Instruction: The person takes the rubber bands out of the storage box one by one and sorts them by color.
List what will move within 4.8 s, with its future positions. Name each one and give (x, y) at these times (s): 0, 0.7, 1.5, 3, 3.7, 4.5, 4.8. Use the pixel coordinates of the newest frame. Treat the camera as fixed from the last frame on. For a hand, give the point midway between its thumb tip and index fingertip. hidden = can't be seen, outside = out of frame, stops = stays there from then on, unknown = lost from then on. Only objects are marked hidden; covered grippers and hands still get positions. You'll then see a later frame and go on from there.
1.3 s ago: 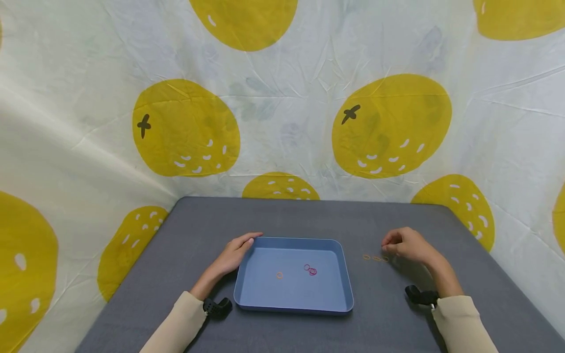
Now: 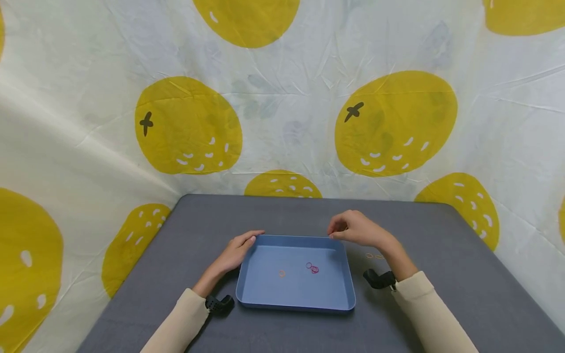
yellow rubber band: (282, 273) (282, 273) (282, 273) (282, 270) (295, 258) (328, 244) (343, 244)
yellow rubber band: (282, 274) (282, 274) (282, 274) (282, 270) (296, 258) (329, 245) (343, 244)
right hand: (335, 239) (292, 257) (283, 268) (286, 270) (299, 257) (333, 245) (348, 244)

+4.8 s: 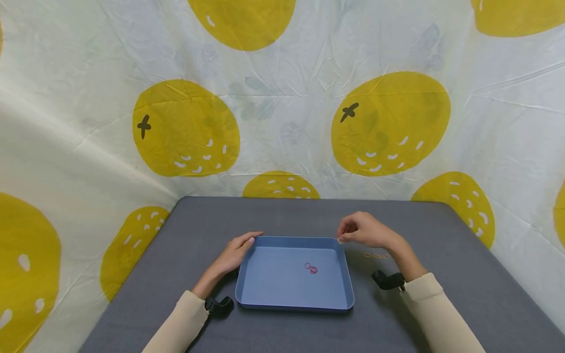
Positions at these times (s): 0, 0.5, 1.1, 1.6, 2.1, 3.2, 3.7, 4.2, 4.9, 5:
yellow rubber band: (341, 242) (362, 245) (378, 247) (388, 249) (393, 251) stops
yellow rubber band: (341, 242) (363, 245) (379, 247) (389, 249) (394, 251) (397, 254) (398, 254) (399, 251) (408, 253) (407, 254)
right hand: (346, 241) (369, 245) (383, 246) (394, 250) (400, 251) (405, 255) (406, 254) (406, 252) (414, 253) (413, 254)

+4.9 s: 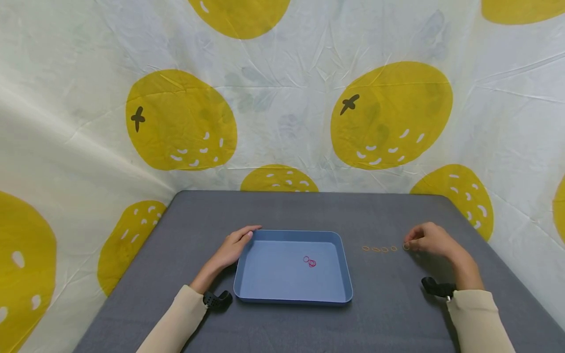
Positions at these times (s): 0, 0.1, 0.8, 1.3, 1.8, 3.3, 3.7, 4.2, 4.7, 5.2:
right hand: (413, 248) (412, 248) (411, 249) (410, 248) (402, 240) (312, 242) (305, 251) (309, 257) stops

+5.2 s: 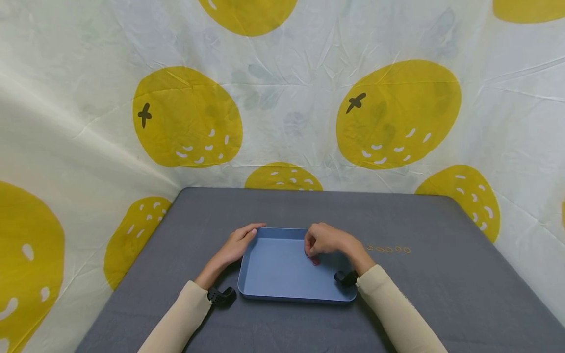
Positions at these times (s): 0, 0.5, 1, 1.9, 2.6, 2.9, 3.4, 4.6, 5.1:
pink rubber band: (310, 256) (310, 251) (319, 242) (367, 242) (372, 255) stops
right hand: (315, 256) (317, 251) (326, 242) (373, 242) (382, 254) (381, 257) (381, 257) (380, 250) (378, 241)

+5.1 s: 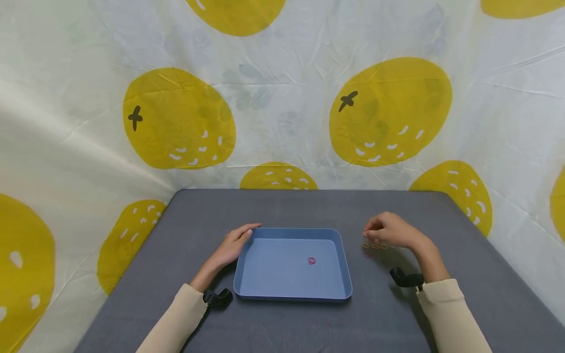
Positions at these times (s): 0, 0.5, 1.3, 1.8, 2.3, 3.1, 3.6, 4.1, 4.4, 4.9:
pink rubber band: (311, 261) (311, 261) (311, 261) (311, 261) (311, 259) (311, 259) (310, 257) (310, 254) (312, 250) (324, 241)
right hand: (372, 238) (351, 233) (312, 244) (315, 256) (317, 260) (318, 261) (317, 256) (316, 254) (318, 250) (331, 241)

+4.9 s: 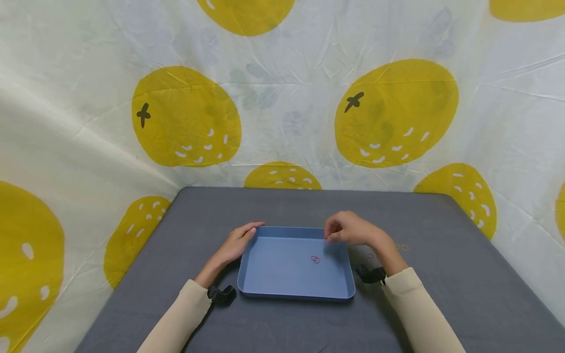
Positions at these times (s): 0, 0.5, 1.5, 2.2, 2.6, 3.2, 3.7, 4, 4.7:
pink rubber band: (328, 241) (351, 235) (383, 248) (381, 256) stops
right hand: (335, 241) (357, 236) (391, 250) (391, 256) (391, 257) (392, 258) (391, 256) (391, 256) (391, 251)

